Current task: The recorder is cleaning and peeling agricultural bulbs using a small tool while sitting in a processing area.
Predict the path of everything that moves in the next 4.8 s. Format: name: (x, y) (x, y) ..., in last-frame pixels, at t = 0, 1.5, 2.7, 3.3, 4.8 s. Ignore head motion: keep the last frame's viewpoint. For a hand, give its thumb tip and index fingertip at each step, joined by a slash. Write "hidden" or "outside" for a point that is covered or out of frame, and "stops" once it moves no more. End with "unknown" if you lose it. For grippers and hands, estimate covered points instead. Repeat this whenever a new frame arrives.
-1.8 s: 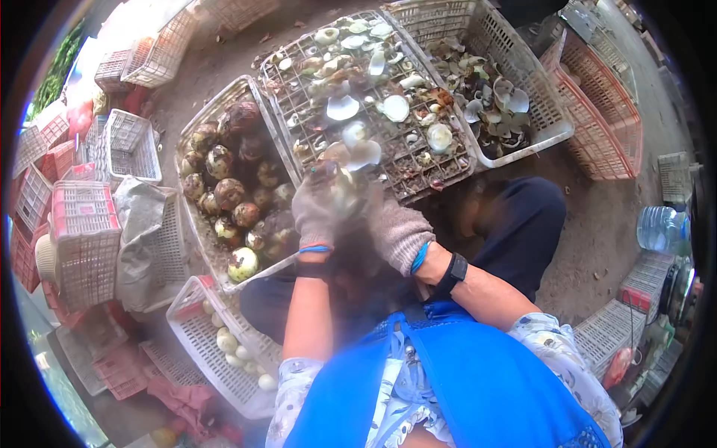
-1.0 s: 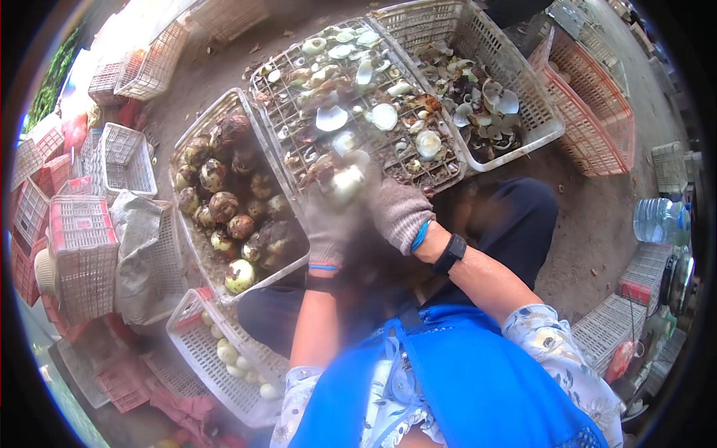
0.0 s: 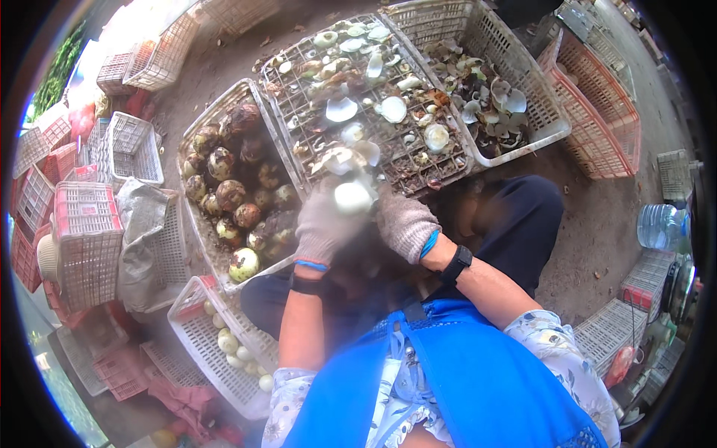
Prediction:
small peeling knife: (372, 183) (393, 177) (346, 164) (376, 171) (383, 208)
small white onion bulb: (353, 198) (206, 379) hidden hidden hidden
yellow-green onion bulb: (243, 264) (243, 264) (203, 267) (342, 182) (347, 180)
left hand: (362, 212)/(338, 181) (197, 373)/(196, 355) (281, 128)/(282, 122) (349, 184)/(333, 164) (361, 192)/(328, 167)
right hand: (386, 211)/(388, 192) (407, 198)/(406, 180) (362, 189)/(367, 172) (381, 199)/(383, 191) (396, 233)/(399, 206)

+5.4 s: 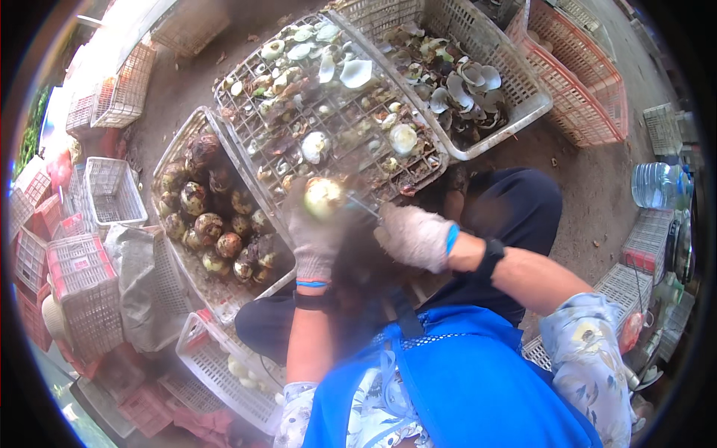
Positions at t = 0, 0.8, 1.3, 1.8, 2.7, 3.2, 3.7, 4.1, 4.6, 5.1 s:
small peeling knife: (364, 207) (369, 235) (345, 220) hidden hidden (345, 166) (342, 211) (357, 194) hidden hidden
yellow-green onion bulb: (324, 197) (334, 221) (307, 206) (297, 197) (291, 223) (306, 201) (311, 208) (316, 203) (317, 198) (315, 195)
left hand: (348, 206)/(310, 180) (354, 235)/(314, 196) (319, 212)/(295, 191) (309, 199)/(290, 182) (295, 228)/(286, 210) (308, 223)/(294, 176) (331, 221)/(291, 191) (335, 209)/(294, 189) (340, 201)/(296, 185) (341, 201)/(300, 184)
right hand: (387, 243)/(391, 239) (380, 262)/(391, 253) (370, 243)/(368, 237) (345, 237)/(347, 235) (304, 205)/(311, 199) (334, 196)/(328, 191) (360, 231)/(350, 204) (377, 208)/(374, 195) (369, 227)/(368, 220) (370, 227)/(368, 219)

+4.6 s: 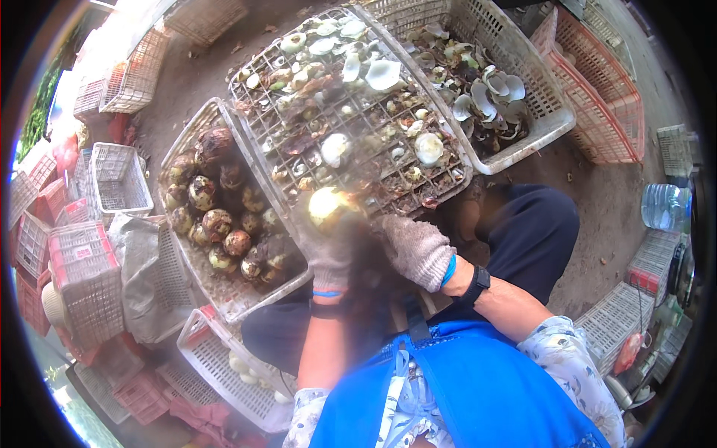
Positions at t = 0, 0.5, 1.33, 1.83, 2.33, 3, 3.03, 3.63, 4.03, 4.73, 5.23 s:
small peeling knife: hidden hidden (379, 148) (380, 177) (374, 213) (373, 234) (375, 237) (361, 216) (358, 207) (351, 211) (371, 206)
yellow-green onion bulb: (335, 209) (333, 207) (352, 200) (349, 211) (358, 208) (335, 206) (333, 204) (329, 196) (326, 197) (337, 197) (340, 217)
left hand: (359, 213)/(310, 191) (358, 211)/(314, 190) (370, 225)/(331, 190) (357, 230)/(323, 195) (361, 231)/(336, 195) (344, 228)/(323, 194) (345, 228)/(325, 192) (334, 214)/(321, 176) (331, 217)/(321, 177) (355, 224)/(326, 187) (353, 236)/(319, 202)
right hand: (385, 239)/(385, 232) (385, 238)/(383, 229) (376, 173)/(380, 158) (381, 202)/(387, 193) (386, 240)/(397, 229) (387, 254)/(389, 241) (391, 255)/(393, 242) (396, 228)/(386, 202) (394, 217)/(390, 203) (375, 225)/(375, 206) (386, 228)/(385, 203)

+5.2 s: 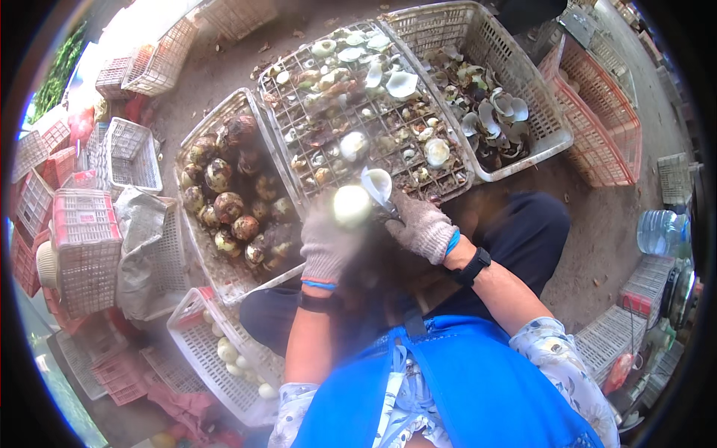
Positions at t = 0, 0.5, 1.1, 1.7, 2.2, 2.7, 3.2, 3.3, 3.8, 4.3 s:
small peeling knife: (381, 199) (396, 164) (380, 177) (359, 178) (384, 189) (371, 168) (386, 174) (373, 178) (365, 184) (358, 184)
yellow-green onion bulb: (352, 205) (359, 195) (359, 193) (332, 197) (348, 196) (343, 190) (341, 205) (344, 205) (345, 208) (352, 215)
left hand: (362, 224)/(334, 189) (371, 213)/(344, 181) (369, 211)/(342, 185) (352, 206)/(319, 190) (369, 203)/(336, 187) (363, 193)/(327, 183) (361, 213)/(325, 195) (363, 214)/(327, 194) (364, 217)/(331, 197) (367, 223)/(340, 206)
right hand: (393, 221)/(393, 198) (412, 188)/(416, 169) (399, 192)/(398, 176) (392, 211)/(390, 197) (411, 207)/(408, 195) (384, 193)/(385, 177) (406, 208)/(404, 193) (400, 208)/(396, 191) (404, 195)/(400, 186) (390, 192)/(385, 182)

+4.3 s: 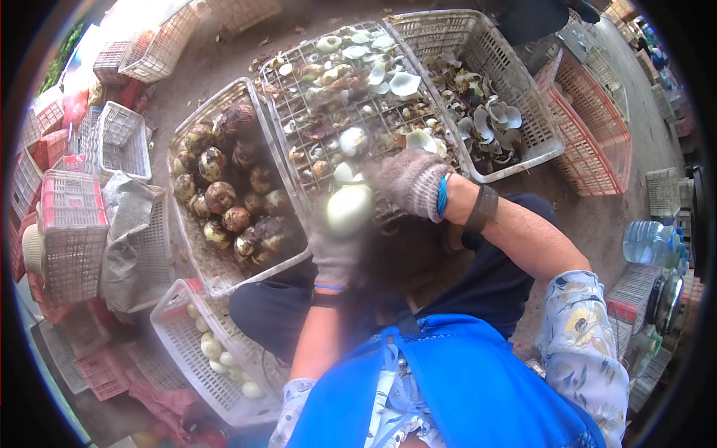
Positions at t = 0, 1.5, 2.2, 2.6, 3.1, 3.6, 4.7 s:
small peeling knife: (356, 178) (362, 178) (365, 165) (366, 176) (374, 184) (381, 178) (376, 177)
yellow-green onion bulb: (350, 208) (335, 180) (346, 184) (338, 193) (343, 186) (347, 182) (342, 188)
left hand: (364, 217)/(338, 199) (354, 183)/(331, 172) (363, 186)/(339, 175) (353, 197)/(330, 182) (364, 193)/(330, 168) (365, 189)/(336, 174) (365, 198)/(336, 170)
right hand: (388, 188)/(383, 178) (377, 207)/(371, 170) (383, 191)/(384, 181) (381, 203)/(377, 180) (388, 208)/(386, 186) (397, 204)/(394, 177) (397, 200)/(396, 190)

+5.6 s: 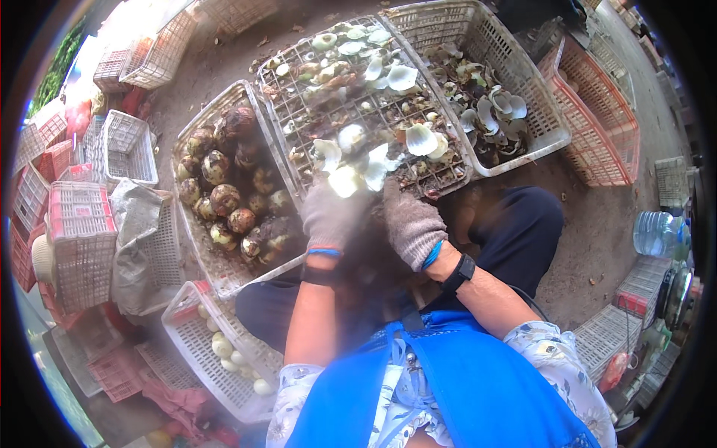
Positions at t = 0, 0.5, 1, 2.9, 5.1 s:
small peeling knife: (384, 183) (386, 185) (366, 169) (378, 159) (460, 147)
yellow-green onion bulb: (345, 184) (334, 214) (182, 322) hidden hidden
reddish-brown onion bulb: (224, 199) (224, 199) (224, 199) (294, 200) (414, 190)
left hand: (366, 182)/(354, 183) (352, 216)/(321, 197) (170, 333)/(173, 311) (256, 208)/(303, 171) (444, 220)/(412, 152)
right hand: (397, 214)/(397, 193) (399, 206)/(400, 193) (382, 199)/(388, 170) (373, 202)/(369, 187) (462, 215)/(433, 156)

